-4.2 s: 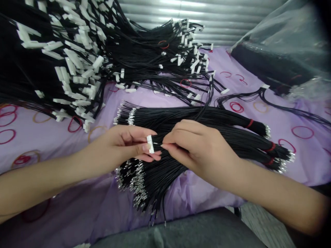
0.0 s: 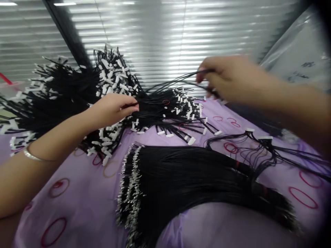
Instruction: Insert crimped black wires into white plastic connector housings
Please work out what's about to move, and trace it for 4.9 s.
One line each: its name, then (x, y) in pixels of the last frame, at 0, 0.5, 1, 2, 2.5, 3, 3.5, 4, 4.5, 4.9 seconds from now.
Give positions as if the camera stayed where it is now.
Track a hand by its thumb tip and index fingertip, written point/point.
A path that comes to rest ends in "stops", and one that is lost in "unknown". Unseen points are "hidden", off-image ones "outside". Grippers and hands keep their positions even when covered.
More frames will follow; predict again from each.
white connector with black wires: (138, 103) (125, 131) (149, 141) (143, 183) (143, 185) (144, 185) stops
small bunch of black crimped wires: hidden hidden hidden (147, 206) (152, 182) stops
left hand: (138, 108)/(136, 111) (133, 122)/(137, 120) (154, 142)/(152, 146) (150, 187)/(151, 181) (149, 188)/(150, 186) (149, 189)/(151, 186) (148, 189)/(152, 186) (150, 190)/(153, 187) stops

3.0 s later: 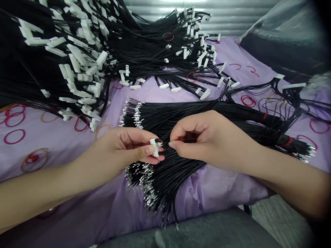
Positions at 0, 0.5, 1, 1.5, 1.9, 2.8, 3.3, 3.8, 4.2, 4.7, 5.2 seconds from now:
right hand: (172, 146)/(176, 153) (173, 146)/(177, 154) (173, 147)/(176, 155) (172, 146)/(176, 156) (172, 148)/(175, 156) (167, 146)/(172, 157) (166, 147)/(171, 158) (167, 144)/(171, 154) (168, 146)/(172, 155) (167, 149)/(171, 160) (166, 150)/(170, 157)

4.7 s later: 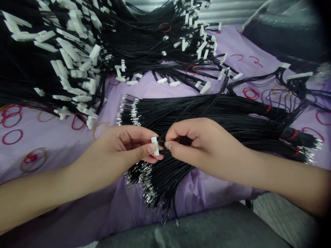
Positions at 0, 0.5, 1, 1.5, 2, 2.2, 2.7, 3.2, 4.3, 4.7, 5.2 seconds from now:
white connector with black wires: (155, 146) (155, 145) (154, 145) (154, 145) (154, 146) (154, 145) (154, 145) (155, 146) (150, 136) (150, 138) (150, 139)
small bunch of black crimped wires: hidden hidden hidden hidden hidden hidden hidden hidden hidden (166, 164) (168, 150)
left hand: (161, 151)/(167, 147) (160, 150)/(166, 146) (160, 151)/(166, 147) (158, 149)/(165, 149) (160, 150)/(168, 151) (159, 149)/(167, 150) (160, 150)/(169, 148) (161, 150)/(167, 149) (159, 138)/(157, 133) (161, 141)/(158, 134) (160, 141)/(160, 136)
right hand: (165, 146)/(170, 157) (164, 147)/(168, 154) (165, 147)/(170, 154) (167, 147)/(170, 153) (166, 146)/(169, 153) (166, 148)/(170, 153) (167, 147)/(170, 153) (164, 148)/(167, 155) (163, 163)/(167, 168) (166, 161)/(170, 166) (173, 148)/(178, 156)

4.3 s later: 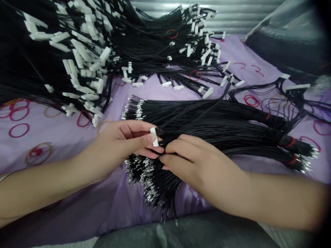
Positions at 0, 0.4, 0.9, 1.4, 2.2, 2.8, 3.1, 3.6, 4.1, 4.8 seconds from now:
small bunch of black crimped wires: hidden (169, 163) (171, 151) (166, 140) (166, 141) stops
left hand: (162, 138)/(161, 133) (164, 141)/(162, 135) (164, 142)/(164, 137) (163, 144)/(166, 141) (164, 145)/(164, 142) (166, 145)/(165, 142) (166, 143)/(166, 141) (167, 144)/(165, 141) (165, 145)/(165, 143) (165, 146)/(165, 143)
right hand: (165, 163)/(168, 168) (169, 161)/(172, 166) (177, 149)/(181, 157) (171, 139)/(176, 147) (173, 141)/(178, 148) (172, 141)/(178, 149) (173, 142)/(178, 150) (173, 141)/(178, 149) (172, 141)/(178, 150) (170, 143)/(176, 150)

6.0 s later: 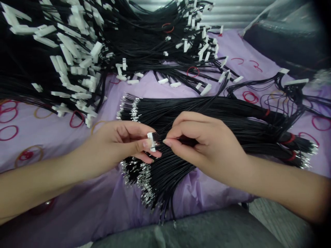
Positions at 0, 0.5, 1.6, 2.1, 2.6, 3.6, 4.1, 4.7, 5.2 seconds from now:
small bunch of black crimped wires: hidden hidden hidden hidden hidden (162, 156) (165, 146) stops
left hand: (159, 146)/(162, 142) (159, 143)/(161, 138) (159, 144)/(163, 140) (159, 145)/(162, 142) (159, 140)/(158, 135) (159, 142)/(156, 134) (160, 144)/(158, 138) stops
right hand: (166, 140)/(168, 145) (168, 145)/(163, 146) (168, 141)/(168, 148) (167, 143)/(166, 148) (168, 152)/(167, 156) (167, 156)/(165, 164) (176, 149)/(179, 157) (176, 146)/(178, 154) (177, 144)/(177, 153)

